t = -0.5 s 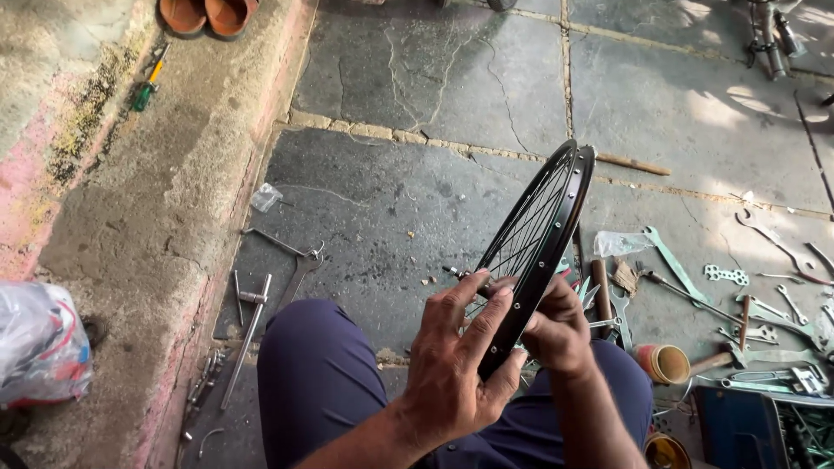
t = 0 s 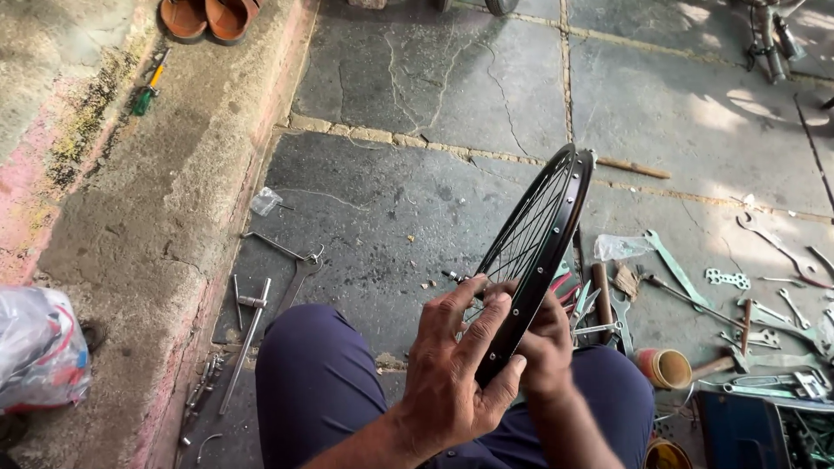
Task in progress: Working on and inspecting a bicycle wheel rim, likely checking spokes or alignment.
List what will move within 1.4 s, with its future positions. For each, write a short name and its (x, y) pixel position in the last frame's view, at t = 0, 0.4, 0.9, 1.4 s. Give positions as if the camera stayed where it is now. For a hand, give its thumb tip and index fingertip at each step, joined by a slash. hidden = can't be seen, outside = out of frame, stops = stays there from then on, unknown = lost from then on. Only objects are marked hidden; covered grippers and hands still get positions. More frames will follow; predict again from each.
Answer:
left hand: (519, 362)/(502, 293) (519, 364)/(502, 293) (518, 365)/(503, 295) (504, 391)/(504, 350)
right hand: (506, 333)/(498, 290) (522, 325)/(512, 290) (518, 326)/(494, 290) (531, 319)/(535, 297)

